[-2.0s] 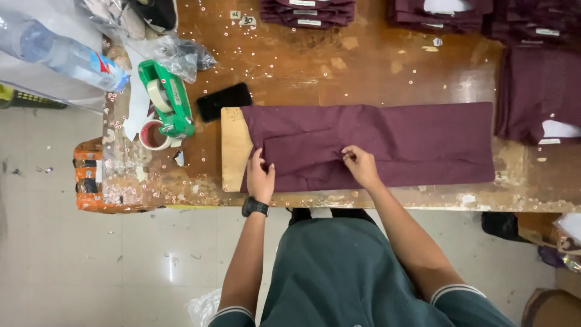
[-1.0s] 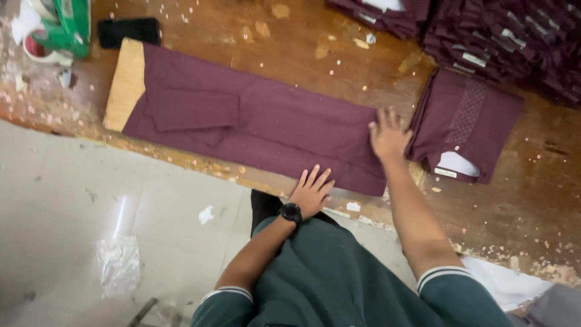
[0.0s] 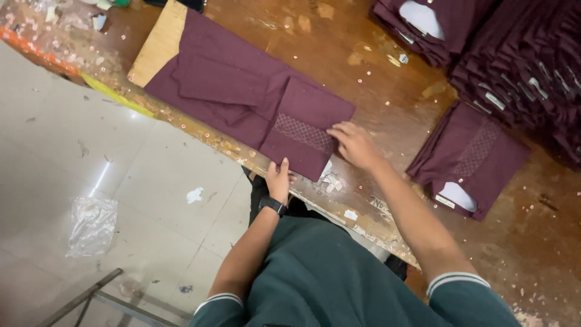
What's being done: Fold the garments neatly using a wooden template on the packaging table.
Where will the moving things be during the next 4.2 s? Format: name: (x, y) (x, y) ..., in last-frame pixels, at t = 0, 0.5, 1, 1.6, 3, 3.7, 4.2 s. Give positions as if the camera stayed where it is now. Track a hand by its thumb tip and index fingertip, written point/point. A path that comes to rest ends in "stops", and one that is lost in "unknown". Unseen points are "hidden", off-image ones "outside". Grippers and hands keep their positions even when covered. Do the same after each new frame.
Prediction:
maroon shirt with patterned placket: (259, 102) (240, 91) (191, 60) (177, 57) (208, 73) (219, 69) (223, 76)
wooden folding board: (160, 44) (160, 44) (160, 44) (164, 37) (248, 140) (253, 146) (344, 205)
left hand: (285, 160)/(280, 156) (294, 174)/(289, 144) (168, 88)/(179, 104) (140, 75)/(138, 83) (192, 123)/(191, 126) (204, 62)/(205, 42) (195, 94)/(180, 75)
right hand: (340, 143)/(329, 133) (322, 142)/(322, 138) (157, 43)/(161, 38) (213, 35)/(226, 27) (274, 102)/(279, 95) (260, 147)/(258, 153) (368, 248)/(368, 250)

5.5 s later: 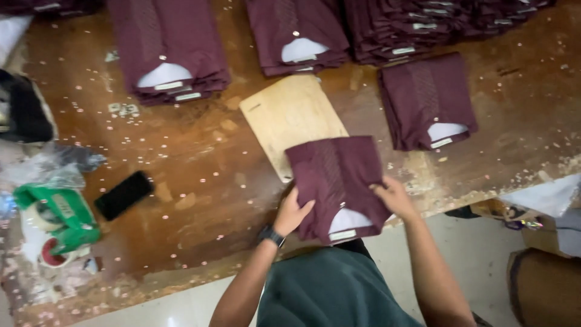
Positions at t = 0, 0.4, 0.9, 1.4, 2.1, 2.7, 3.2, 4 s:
maroon shirt with patterned placket: (337, 188) (440, 110) (433, 103) (433, 108) stops
left hand: (313, 201)/(306, 183) (424, 125)/(405, 111) (408, 149)/(395, 133) (341, 268)/(331, 257) outside outside outside outside
right hand: (372, 186)/(369, 179) (479, 107)/(481, 98) (464, 108)/(474, 95) (357, 257)/(343, 249) outside outside outside (419, 272)/(413, 249)

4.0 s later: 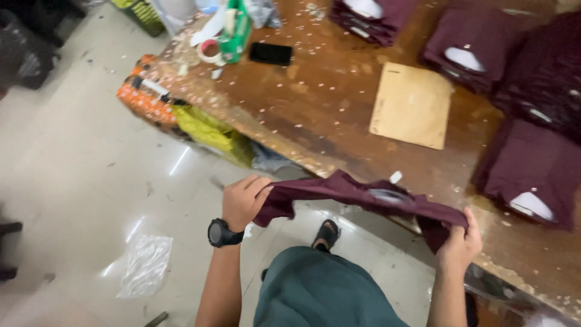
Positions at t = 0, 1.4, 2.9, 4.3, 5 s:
maroon shirt with patterned placket: (363, 198) (331, 94) (354, 117) stops
wooden folding board: (411, 105) (411, 105) (479, 136) (289, 99) (280, 77)
left hand: (269, 183)/(270, 183) (284, 85)/(284, 74) (373, 109)/(378, 99) (240, 84)/(244, 84) (234, 89)/(231, 86)
right hand: (457, 226)/(464, 209) (381, 121)/(394, 117) (494, 158)/(496, 169) (331, 98)/(334, 99) (374, 196)/(390, 197)

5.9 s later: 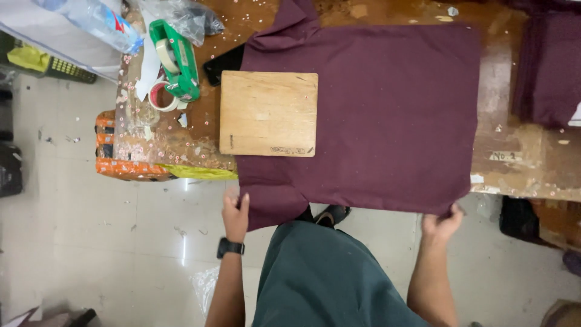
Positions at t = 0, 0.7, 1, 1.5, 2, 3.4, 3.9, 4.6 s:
maroon shirt with patterned placket: (359, 118) (358, 97) (358, 98) (358, 98) (362, 97) (355, 114) stops
left hand: (245, 194)/(236, 192) (296, 141)/(294, 124) (300, 146)/(300, 129) (304, 143)/(304, 126) (286, 103)/(281, 94) (266, 113)/(248, 100) (338, 120)/(337, 106) (332, 122)/(331, 107)
right hand: (452, 200)/(455, 198) (353, 160)/(364, 142) (372, 150)/(383, 138) (409, 148)/(423, 131) (452, 123)/(465, 120) (465, 127)/(470, 122) (445, 173)/(454, 164) (427, 170)/(439, 162)

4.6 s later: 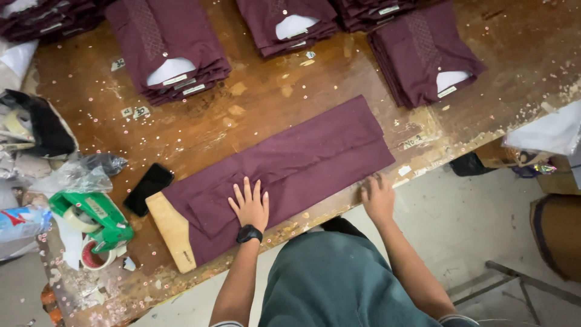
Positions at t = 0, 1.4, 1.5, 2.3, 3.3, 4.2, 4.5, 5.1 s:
maroon shirt with patterned placket: (277, 175) (277, 175) (277, 175) (279, 180) (257, 186) (231, 200) (218, 208) (220, 214)
left hand: (266, 194)/(258, 181) (389, 147)/(376, 134) (399, 154)/(380, 136) (392, 162)/(383, 140) (315, 193)/(314, 191) (270, 213)/(272, 202) (190, 260)/(195, 252) (190, 260)/(192, 265)
right hand: (364, 190)/(368, 178) (375, 127)/(366, 118) (373, 128)/(364, 119) (368, 126)/(357, 118) (325, 143)/(315, 143) (252, 186)/(253, 181) (168, 233)/(166, 229) (195, 188)/(193, 173)

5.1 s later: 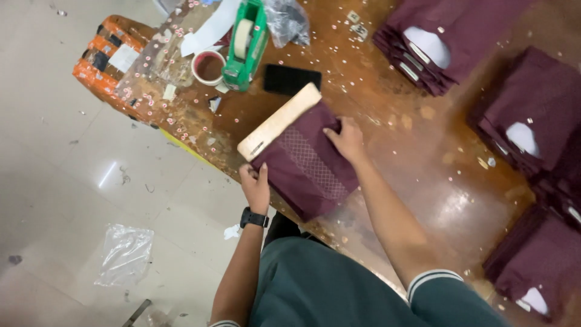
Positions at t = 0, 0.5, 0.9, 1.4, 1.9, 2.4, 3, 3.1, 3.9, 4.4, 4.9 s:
maroon shirt with patterned placket: (307, 163) (395, 183) (392, 190) (400, 189) (397, 182) (390, 179) (357, 183) (353, 176) (359, 26) outside outside
wooden folding board: (280, 122) (381, 232) (363, 234) (368, 231) (367, 272) (451, 252) (458, 242) (458, 242) (458, 242) hidden hidden
left hand: (259, 165)/(250, 166) (332, 211)/(341, 205) (346, 187)/(342, 175) (396, 170)/(408, 156) (390, 169)/(405, 152) (352, 197)/(341, 184) (320, 180)/(316, 167) (326, 174)/(323, 158) (335, 65)/(347, 46) (318, 99)/(328, 93) (322, 97)/(328, 96)
right hand: (325, 130)/(336, 118) (440, 205)/(436, 197) (388, 246)/(393, 236) (379, 245)/(371, 242) (380, 320)/(374, 316) (445, 293)/(455, 301) (377, 204)/(396, 181) (360, 188)/(360, 181) (361, 39)/(362, 52) unknown

